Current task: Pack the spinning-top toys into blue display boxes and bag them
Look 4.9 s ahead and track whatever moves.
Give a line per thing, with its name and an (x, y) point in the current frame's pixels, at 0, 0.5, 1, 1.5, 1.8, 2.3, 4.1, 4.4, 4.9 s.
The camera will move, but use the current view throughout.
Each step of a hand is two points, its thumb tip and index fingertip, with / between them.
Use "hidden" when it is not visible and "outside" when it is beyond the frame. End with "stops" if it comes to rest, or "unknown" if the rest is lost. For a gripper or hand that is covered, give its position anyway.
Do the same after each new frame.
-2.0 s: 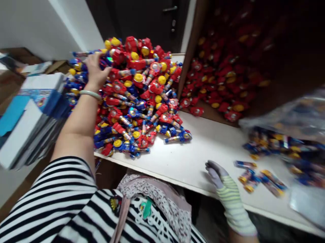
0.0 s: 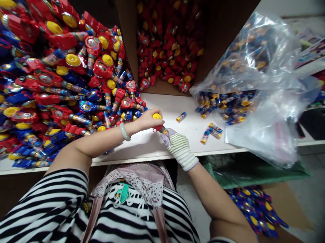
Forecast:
red launcher head with yellow top: (158, 122) (26, 54) (50, 29) hidden hidden hidden hidden hidden hidden
blue printed toy handle: (166, 133) (43, 39) hidden hidden hidden hidden hidden hidden hidden
red launcher head with yellow top: hidden hidden hidden hidden (171, 101) (155, 113) hidden hidden hidden
blue printed toy handle: (181, 117) (181, 117) (181, 117) (171, 92) (192, 103) (174, 124) hidden hidden hidden
blue printed toy handle: (206, 136) (206, 136) (206, 136) (206, 136) (206, 136) (206, 136) (203, 135) (198, 135) (192, 131)
left hand: (162, 122)/(160, 119) (44, 48)/(36, 47) unknown
right hand: (160, 132)/(162, 132) (170, 115)/(170, 108) (175, 105)/(173, 100) (167, 101)/(165, 99) (183, 111)/(181, 107) (168, 126)/(167, 120) (201, 135)/(202, 130) (197, 135)/(199, 132) (190, 133)/(192, 130)

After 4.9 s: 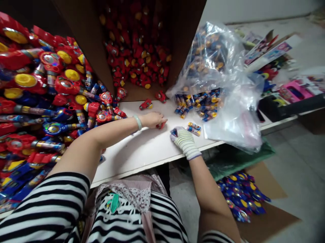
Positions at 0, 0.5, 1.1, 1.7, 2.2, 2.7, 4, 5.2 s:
red launcher head with yellow top: (160, 124) (141, 123) (134, 126) (127, 129) (107, 127) outside hidden outside
blue printed toy handle: (174, 132) (161, 132) (151, 137) (142, 143) (129, 142) outside hidden hidden
red launcher head with yellow top: (146, 105) (146, 105) (146, 105) (146, 105) (146, 105) (146, 105) (139, 122) (102, 95)
blue printed toy handle: (193, 131) (193, 131) (193, 131) (193, 131) (193, 131) (193, 131) (156, 133) (116, 101)
left hand: (158, 125)/(164, 121) (146, 116)/(143, 111) (141, 121)/(138, 117) (133, 127)/(132, 119) (118, 130)/(119, 118) outside (145, 122)/(144, 116) (109, 94)/(101, 82)
right hand: (173, 134)/(174, 132) (158, 135)/(158, 127) (147, 137)/(149, 132) (137, 138)/(137, 146) (124, 138)/(126, 146) (146, 141)/(146, 139) (153, 135)/(156, 129) (165, 134)/(163, 125)

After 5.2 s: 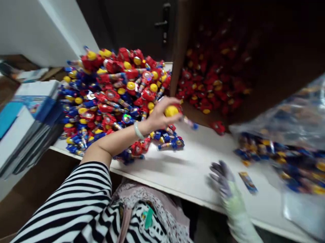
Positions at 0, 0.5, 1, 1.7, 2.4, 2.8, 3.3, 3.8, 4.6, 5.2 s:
red launcher head with yellow top: (218, 127) (218, 127) (218, 131) (200, 150) (193, 147) (187, 141) (134, 56) hidden hidden hidden
blue printed toy handle: (248, 182) (248, 182) (248, 180) (224, 176) (214, 176) (190, 163) hidden hidden hidden hidden
red launcher head with yellow top: hidden hidden hidden hidden hidden hidden hidden hidden (205, 149) (196, 149)
blue printed toy handle: hidden hidden hidden hidden hidden hidden hidden (244, 170) (211, 166) (205, 169)
left hand: (179, 113)/(177, 102) (141, 49)/(125, 38) (225, 133)/(223, 126) (203, 157)/(209, 149) (198, 155)/(203, 148) (191, 141)/(194, 132) (152, 67)/(148, 49) (211, 117)/(209, 107) (210, 140)/(205, 143) (205, 158)/(202, 148)
right hand: (215, 173)/(213, 162) (219, 178)/(214, 175) (236, 184)/(239, 181) (201, 168)/(201, 166) (196, 169)/(194, 169) (197, 167)/(192, 161) (210, 169)/(205, 165) (239, 166)/(237, 162) (213, 169)/(217, 165) (200, 170)/(201, 164)

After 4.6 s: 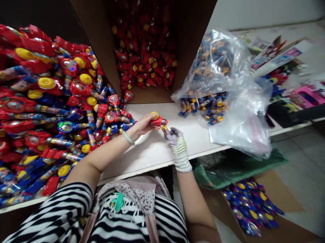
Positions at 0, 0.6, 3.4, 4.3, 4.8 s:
red launcher head with yellow top: (157, 121) (150, 124) hidden hidden hidden
red launcher head with yellow top: hidden hidden (157, 109) (146, 123) (143, 122)
left hand: (158, 112)/(157, 116) (158, 129)/(154, 121) (155, 105)/(158, 101) (152, 126)/(151, 113) (151, 126)/(150, 113)
right hand: (167, 134)/(171, 129) (159, 139)/(161, 134) unknown

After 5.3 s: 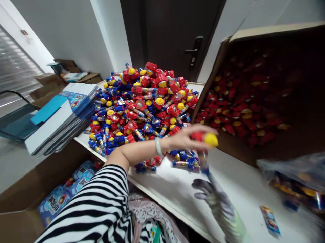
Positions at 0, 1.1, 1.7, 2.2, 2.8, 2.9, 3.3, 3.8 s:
red launcher head with yellow top: hidden (217, 126) (219, 165) (217, 178) (222, 186) (228, 205) (218, 184) (216, 185)
blue printed toy handle: (270, 221) (269, 221) (255, 215) (230, 205) (233, 223) (216, 224) (239, 214) (229, 209)
left hand: (211, 145)/(213, 130) (229, 138)/(228, 131) (229, 170)/(233, 163) (223, 170)/(220, 169) (232, 186)/(228, 186) (235, 189)/(230, 192) (228, 175)/(223, 176) (221, 177)/(219, 178)
right hand: (219, 189)/(201, 178) (269, 223)/(270, 220) (246, 212)/(244, 207) (223, 199)/(222, 195) (225, 207)/(206, 207) (216, 214)/(201, 212) (229, 210)/(229, 199) (218, 204)/(221, 198)

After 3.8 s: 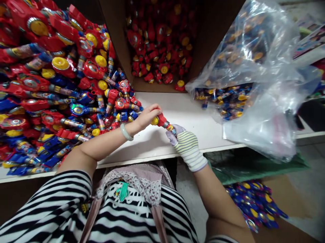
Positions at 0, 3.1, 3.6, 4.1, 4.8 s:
blue printed toy handle: hidden hidden (197, 105) (198, 117) (171, 125)
bunch of red launcher heads: hidden (164, 66) (171, 101) (169, 106) (169, 106)
left hand: (160, 112)/(159, 114) (158, 35)/(144, 28) (181, 73)/(178, 68) unknown
right hand: (166, 132)/(169, 126) (201, 107)/(204, 103) (197, 106)/(200, 103) (195, 116)/(197, 114) (168, 127)/(168, 121)

